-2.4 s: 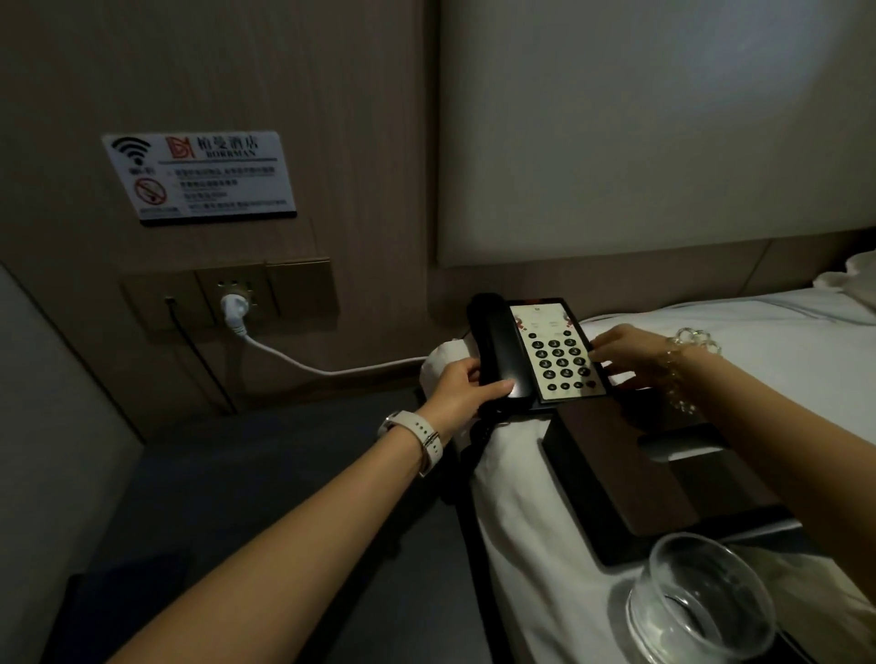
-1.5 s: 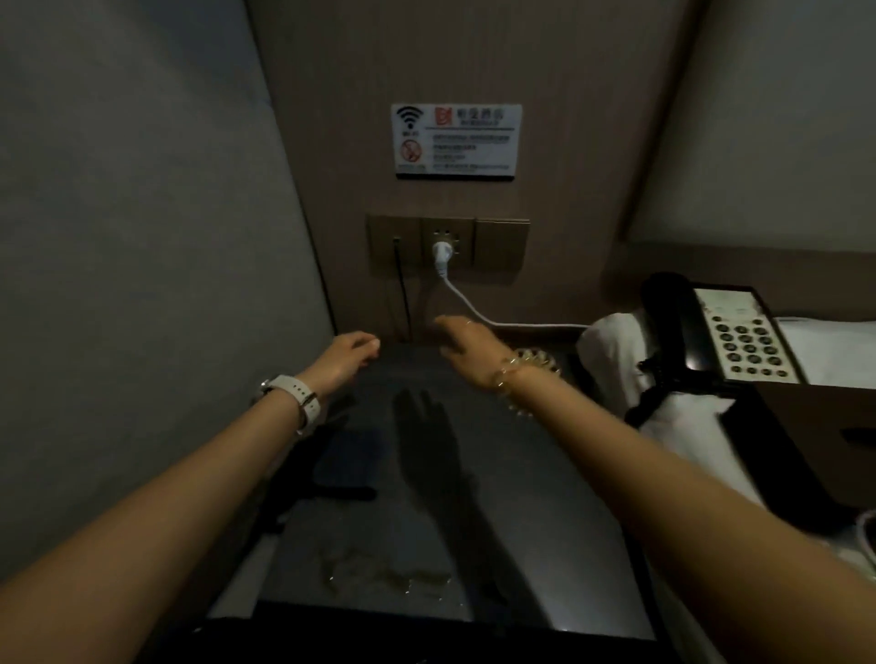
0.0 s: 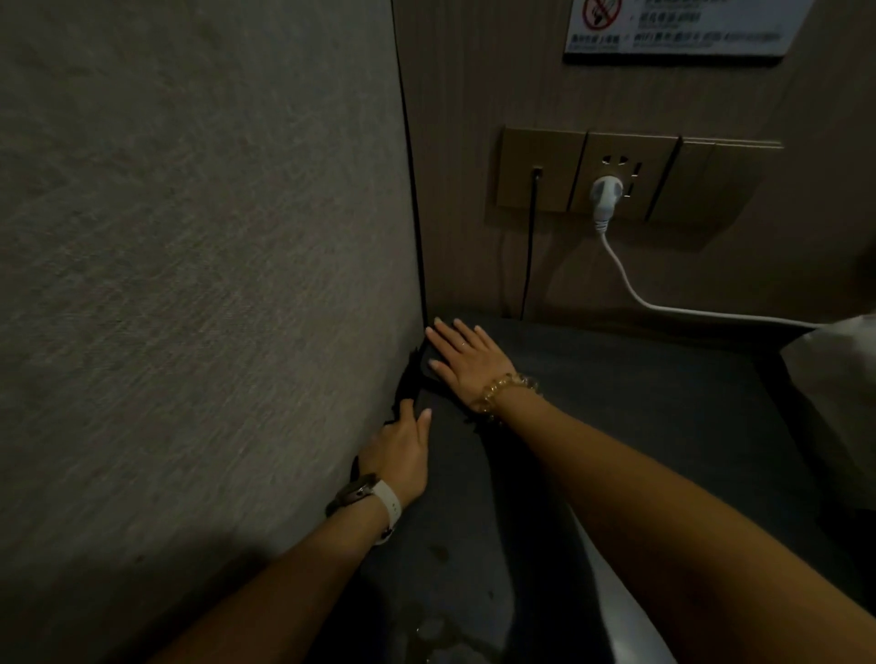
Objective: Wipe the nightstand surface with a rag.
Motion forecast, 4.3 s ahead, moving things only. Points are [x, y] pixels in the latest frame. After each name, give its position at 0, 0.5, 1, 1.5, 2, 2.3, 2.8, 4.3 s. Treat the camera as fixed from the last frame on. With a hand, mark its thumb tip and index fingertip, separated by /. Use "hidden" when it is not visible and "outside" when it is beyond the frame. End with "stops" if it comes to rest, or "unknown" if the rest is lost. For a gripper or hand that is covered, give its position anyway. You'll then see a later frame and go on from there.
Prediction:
dark blue rag: [446, 359] [456, 329] [514, 348] [613, 363] [742, 379] [744, 390] [598, 372] [569, 397]
left hand: [424, 407]/[407, 393] [421, 417]/[414, 398] [426, 405]/[416, 405] [425, 402]/[415, 401] [424, 404]/[416, 411] [423, 403]/[414, 405] [422, 404]/[413, 412] [412, 426]/[409, 430]
right hand: [433, 360]/[431, 325] [443, 327]/[454, 301] [504, 347]/[504, 312] [602, 363]/[600, 325] [735, 375]/[754, 346] [738, 379]/[774, 372] [582, 364]/[618, 338] [556, 400]/[547, 358]

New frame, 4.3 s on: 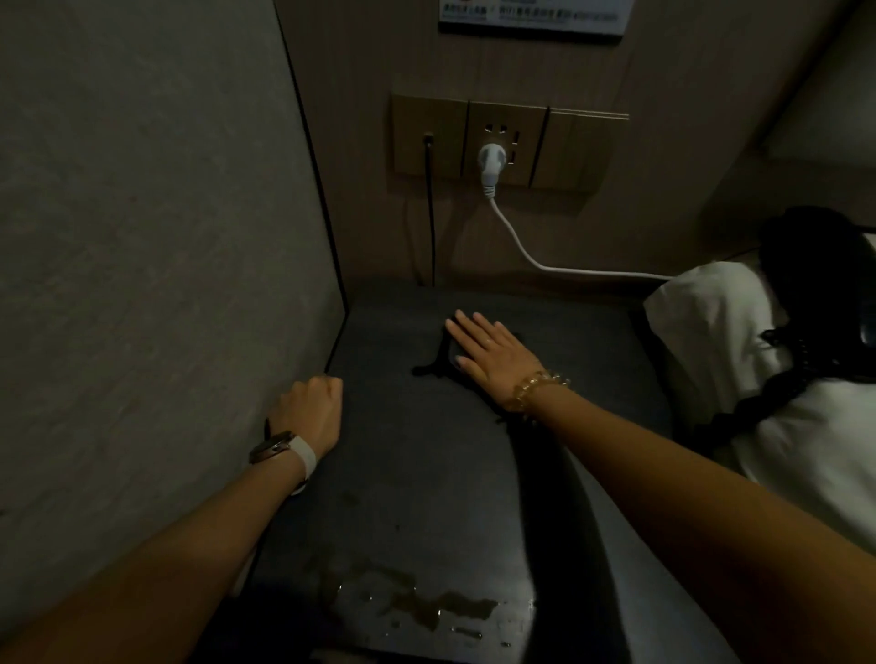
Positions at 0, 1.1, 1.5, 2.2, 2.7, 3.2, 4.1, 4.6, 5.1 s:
dark blue rag: [472, 352] [619, 400] [498, 374] [325, 399] [390, 420] [576, 425] [575, 473] [404, 456] [289, 477]
left hand: [326, 391]/[325, 396] [327, 378]/[329, 381] [312, 398]/[300, 392] [300, 433]/[303, 420] [293, 457]/[276, 445] [290, 463]/[282, 451] [250, 460]/[297, 479] [236, 459]/[295, 482] [215, 457]/[236, 469]
right hand: [460, 355]/[452, 318] [601, 395]/[636, 370] [477, 370]/[505, 338] [299, 413]/[306, 386] [374, 432]/[364, 387] [555, 427]/[556, 384] [553, 463]/[593, 429] [375, 460]/[405, 407] [245, 506]/[262, 445]

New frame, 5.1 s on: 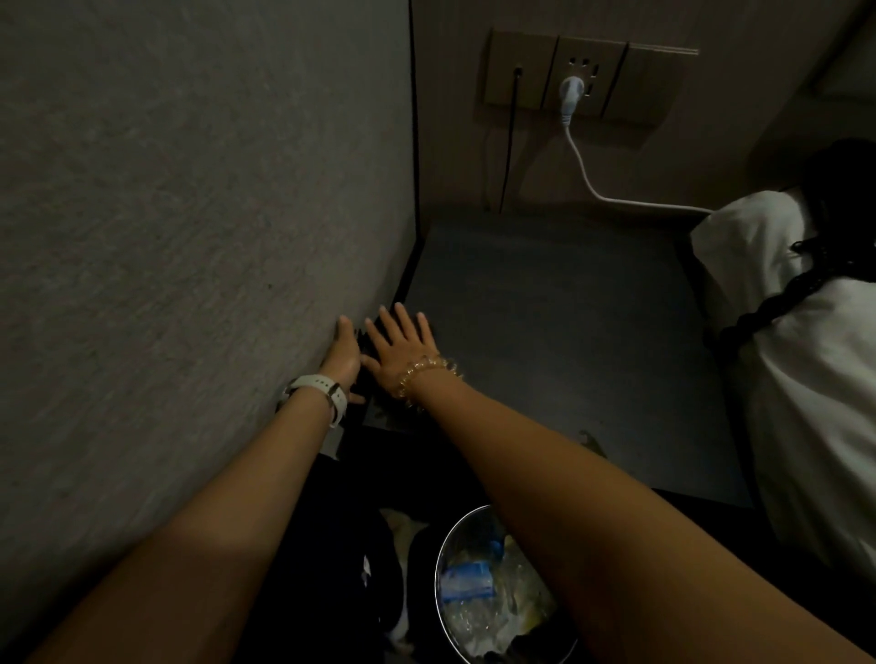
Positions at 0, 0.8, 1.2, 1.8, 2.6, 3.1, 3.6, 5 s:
dark blue rag: [390, 342] [495, 363] [601, 369] [699, 428] [570, 421] [472, 396] [412, 380] [547, 434]
left hand: [344, 315]/[347, 336] [376, 328]/[399, 366] [380, 332]/[400, 369] [383, 333]/[407, 373] [384, 333]/[378, 348] [379, 333]/[375, 352] [367, 325]/[382, 357] [412, 378]/[392, 384]
right hand: [361, 356]/[369, 319] [478, 377]/[464, 334] [579, 376]/[574, 334] [686, 419]/[722, 395] [544, 412]/[586, 383] [447, 390]/[482, 354] [369, 387]/[403, 344] [535, 476]/[518, 406]

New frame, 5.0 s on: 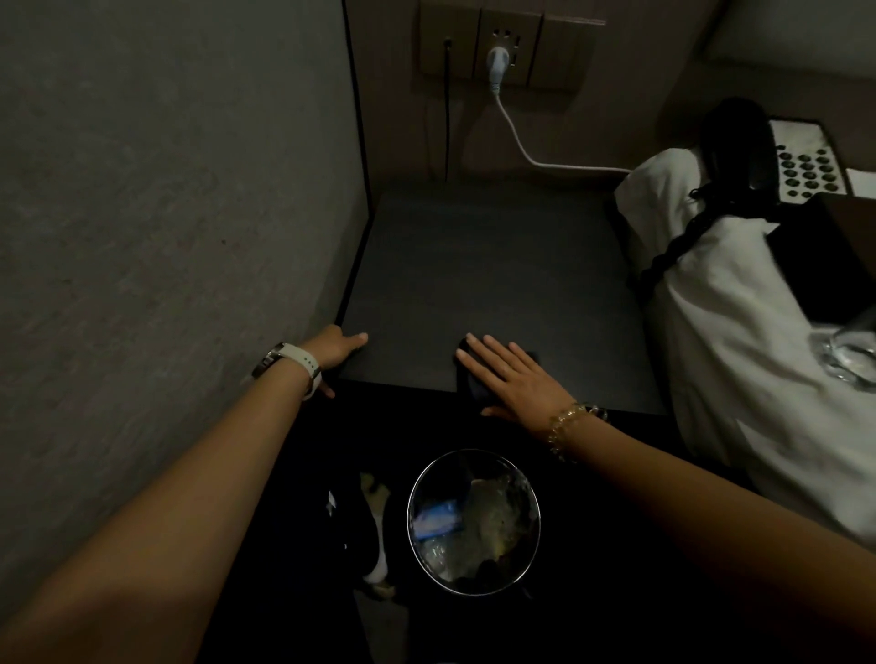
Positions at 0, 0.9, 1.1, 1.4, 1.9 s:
dark blue rag: [493, 371] [602, 374] [608, 372] [618, 377] [566, 376]
left hand: [369, 334]/[351, 344] [380, 384]/[361, 353] [382, 383]/[358, 359] [383, 379]/[353, 360] [408, 338]/[337, 294]
right hand: [486, 411]/[465, 348] [605, 393]/[590, 346] [611, 392]/[598, 342] [613, 405]/[622, 344] [562, 413]/[579, 351]

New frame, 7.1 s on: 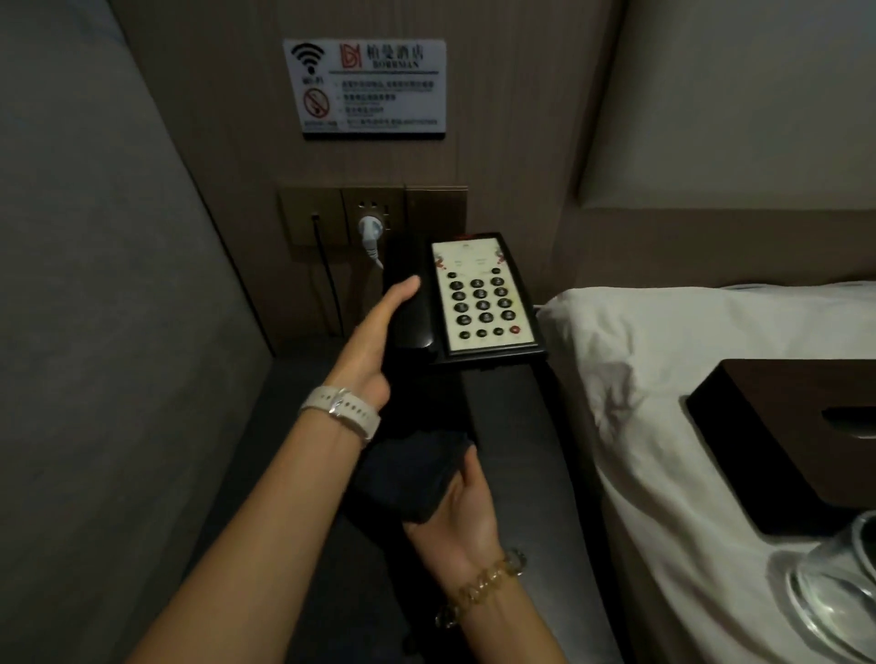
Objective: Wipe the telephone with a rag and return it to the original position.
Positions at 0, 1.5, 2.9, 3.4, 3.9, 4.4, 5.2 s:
black telephone with white keypad: [463, 298] [382, 481] [378, 478] [397, 508] [391, 498] [374, 470] [329, 426]
dark blue rag: [413, 474] [428, 401] [408, 426] [419, 415] [355, 450] [322, 496] [401, 469]
left hand: [428, 286]/[443, 294] [337, 473]/[352, 460] [335, 464]/[350, 466] [373, 496]/[376, 484] [302, 431]/[371, 467] [327, 445]/[357, 464] [281, 421]/[308, 426]
right hand: [462, 434]/[416, 422] [421, 412]/[415, 374] [396, 457]/[392, 403] [414, 419]/[415, 389] [348, 478]/[330, 441] [326, 527]/[285, 509] [411, 457]/[395, 470]

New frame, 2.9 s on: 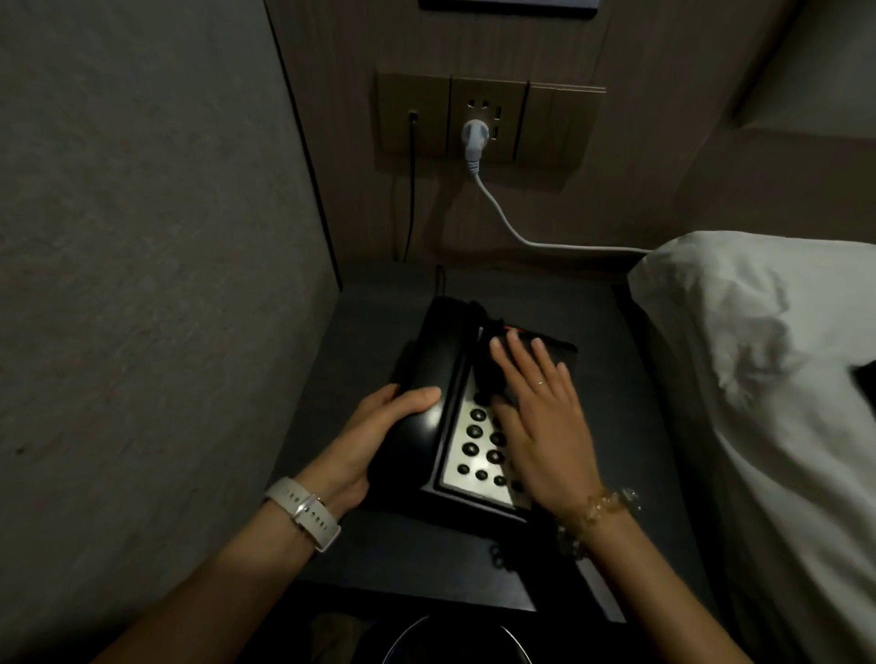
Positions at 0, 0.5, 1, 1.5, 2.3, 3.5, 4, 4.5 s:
black telephone with white keypad: [476, 413] [499, 447] [492, 436] [475, 404] [422, 352] [376, 320] [364, 296] [370, 287]
dark blue rag: [512, 363] [525, 352] [462, 381] [431, 425] [517, 406] [431, 326] [414, 315] [418, 303]
left hand: [439, 394]/[439, 398] [480, 432]/[470, 419] [402, 354]/[465, 401] [427, 372]/[453, 397] [376, 341]/[396, 350] [334, 314]/[359, 324] [322, 285]/[337, 299] [331, 277]/[346, 290]
right hand: [496, 394]/[495, 336] [523, 355]/[520, 323] [456, 410]/[432, 368] [435, 457]/[391, 433] [535, 395]/[505, 407] [418, 346]/[414, 309] [409, 324]/[411, 309] [413, 311]/[419, 297]

